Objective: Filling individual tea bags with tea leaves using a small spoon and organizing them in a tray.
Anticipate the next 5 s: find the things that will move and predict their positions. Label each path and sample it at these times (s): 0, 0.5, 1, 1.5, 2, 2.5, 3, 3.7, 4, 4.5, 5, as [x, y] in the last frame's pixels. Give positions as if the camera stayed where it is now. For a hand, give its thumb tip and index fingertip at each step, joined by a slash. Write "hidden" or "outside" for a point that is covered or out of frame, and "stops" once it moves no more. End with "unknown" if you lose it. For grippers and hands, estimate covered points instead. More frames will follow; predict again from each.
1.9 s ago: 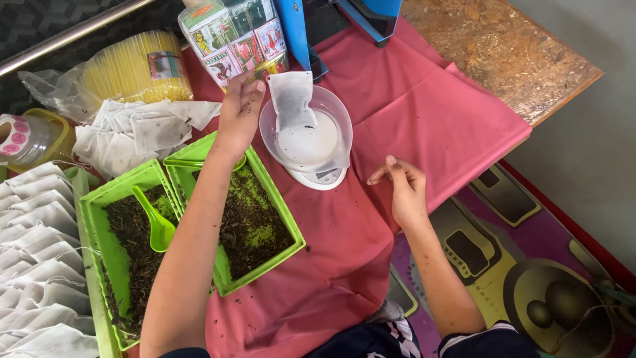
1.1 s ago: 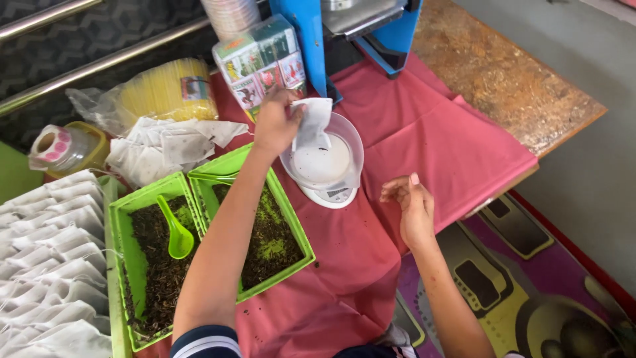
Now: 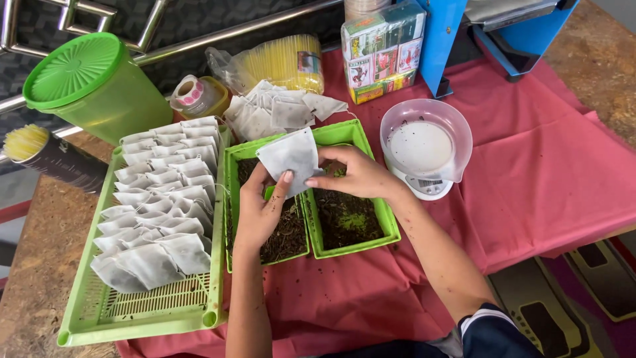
white tea bag: [291, 160] [301, 162] [292, 170] [170, 254] [186, 259] [182, 264] stops
white tea bag: hidden hidden hidden hidden hidden hidden [282, 109] [305, 137] [334, 162] [337, 161] [331, 166]
left hand: [288, 170]/[290, 162] [305, 182]/[297, 181] [290, 194]/[275, 185] [164, 271]/[147, 269] [187, 278]/[175, 276] [171, 240]/[147, 225] [280, 119]/[276, 114] [292, 142]/[265, 118] [336, 181]/[324, 166] [314, 164]/[306, 147] [303, 165]/[304, 169]
right hand: [307, 183]/[304, 169] [309, 168]/[302, 158] [304, 183]/[296, 167] [186, 249]/[179, 240] [188, 246]/[196, 247] [206, 154]/[219, 161] [291, 120]/[293, 121] [329, 147]/[323, 150] [331, 147]/[336, 160] [341, 152]/[336, 124] [338, 156]/[338, 143]

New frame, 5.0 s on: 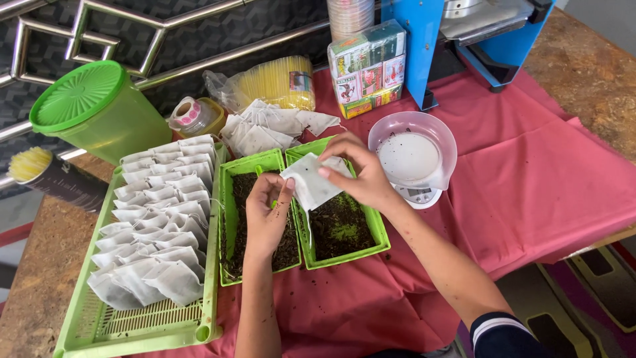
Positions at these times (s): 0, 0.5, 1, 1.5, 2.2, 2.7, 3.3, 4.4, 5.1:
white tea bag: [315, 181] [305, 202] [299, 180] [294, 184] [309, 207] [300, 202] [291, 196] [278, 191] [210, 208]
small green plastic spoon: [259, 171] [259, 171] [259, 171] [259, 171] [259, 171] [259, 171] [259, 171] [259, 171] [272, 203]
left hand: [289, 181]/[290, 185] [300, 187]/[295, 191] [298, 191]/[292, 194] [284, 189]/[277, 185] [296, 189]/[288, 193] [292, 190]/[291, 186] [276, 188]/[280, 173] [261, 188]/[263, 168] [192, 208]/[187, 197]
right hand: [320, 172]/[319, 159] [306, 194]/[302, 192] [317, 186]/[308, 190] [318, 195]/[306, 192] [314, 185]/[312, 187] [310, 183]/[311, 186] [308, 187]/[301, 180] [302, 194]/[299, 172] [253, 189]/[244, 168]

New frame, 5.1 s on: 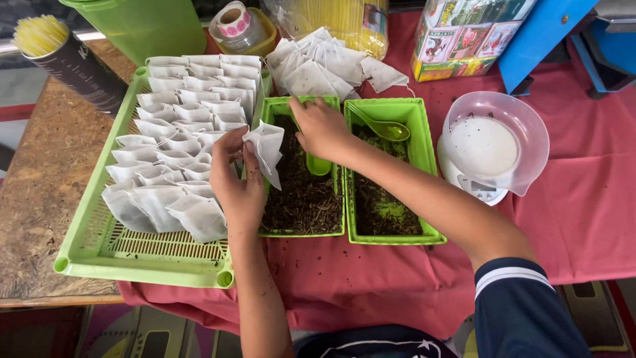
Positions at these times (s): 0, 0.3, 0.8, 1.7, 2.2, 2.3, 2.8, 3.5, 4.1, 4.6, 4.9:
white tea bag: [265, 149] [265, 146] [269, 145] [277, 147] [279, 164] [277, 165] [283, 161] [283, 169] [279, 165] [282, 162] [280, 159]
small green plastic spoon: [317, 157] [295, 125] [292, 135] [328, 118] [308, 113] [305, 113] [298, 118] [287, 137] [308, 119] [314, 165] [322, 147]
left hand: [245, 143]/[242, 129] [246, 143]/[240, 128] [254, 145]/[258, 135] [264, 147]/[267, 138] [267, 148]/[270, 141] [269, 148]/[269, 139] [293, 159]/[261, 123] [292, 162]/[261, 122] [290, 159]/[267, 127] stops
right hand: [299, 136]/[295, 109] [293, 111]/[291, 102] [296, 129]/[291, 124] [345, 92]/[343, 98] [319, 87]/[319, 96] [318, 87]/[317, 97] [311, 106]/[306, 110] [302, 131]/[292, 126] [319, 111]/[311, 103] [321, 153]/[320, 160] [333, 127]/[330, 129]

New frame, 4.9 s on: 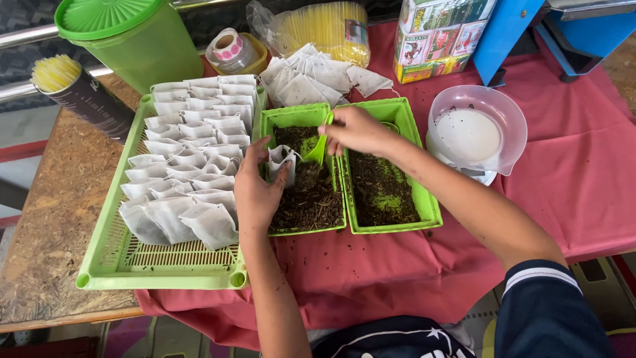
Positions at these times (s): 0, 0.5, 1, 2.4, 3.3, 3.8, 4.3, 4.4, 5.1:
small green plastic spoon: [318, 149] [302, 114] [291, 120] [325, 140] [294, 117] [301, 140] [314, 175] [312, 170] [294, 118]
left hand: [288, 165]/[268, 138] [290, 166]/[268, 137] [290, 166]/[267, 137] [286, 165]/[268, 135] [285, 162]/[257, 130] [277, 158]/[259, 130] [278, 156]/[263, 130] [282, 160]/[264, 132] [281, 161]/[257, 133]
right hand: [327, 131]/[325, 134] [316, 100]/[311, 101] [310, 113]/[297, 106] [341, 115]/[336, 120] [314, 111]/[299, 103] [318, 138]/[308, 135] [322, 160]/[318, 166] [325, 152]/[320, 159] [314, 112]/[302, 109]

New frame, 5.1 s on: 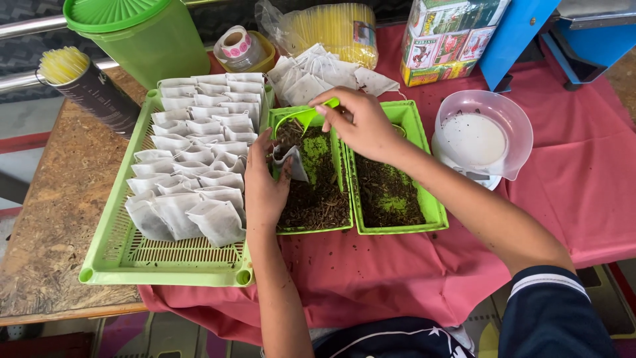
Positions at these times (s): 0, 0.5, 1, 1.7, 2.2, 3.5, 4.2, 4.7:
white tea bag: [291, 162] [289, 159] [289, 156] [290, 159] [290, 159] [294, 159] [334, 154] [358, 137]
small green plastic spoon: [305, 116] [307, 111] [304, 129] [329, 167] [324, 137] [412, 145] stops
left hand: [289, 159]/[267, 130] [287, 157]/[267, 129] [283, 153]/[271, 130] [287, 153]/[271, 129] [288, 158]/[269, 130] [292, 155]/[271, 130] [310, 153]/[302, 131] [342, 137]/[346, 109]
right hand: [325, 111]/[314, 107] [332, 107]/[317, 98] [320, 139]/[307, 133] [329, 149]/[326, 154] [340, 110]/[338, 115] [304, 153]/[305, 148] [354, 136]/[350, 133] [368, 128]/[362, 125]

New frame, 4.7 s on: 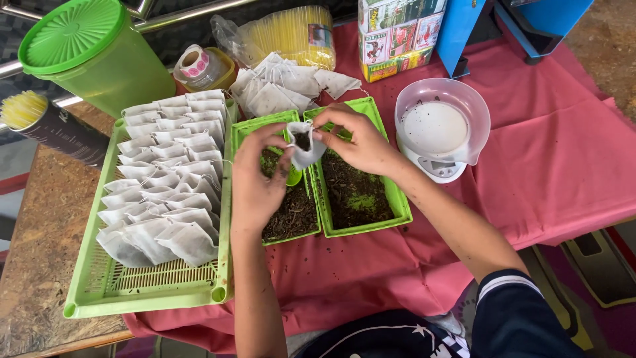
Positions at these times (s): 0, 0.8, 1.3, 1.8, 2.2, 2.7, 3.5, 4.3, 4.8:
white tea bag: [304, 145] [318, 141] [313, 146] [316, 152] [318, 155] [318, 153] [317, 163] [316, 151] [322, 136]
left hand: [286, 148]/[283, 121] [312, 141]/[301, 121] [301, 137]/[303, 134] [305, 141]/[308, 134] [308, 142]/[304, 142] [311, 145]/[312, 142] [307, 142]/[310, 146] [312, 146]/[308, 148] [309, 147]/[293, 128]
right hand: [317, 134]/[310, 132] [334, 122]/[327, 119] [324, 133]/[318, 121] [324, 136]/[320, 131] [327, 132]/[321, 126] [326, 136]/[321, 129] [322, 142]/[315, 136] [325, 143]/[318, 128] [329, 143]/[329, 113]

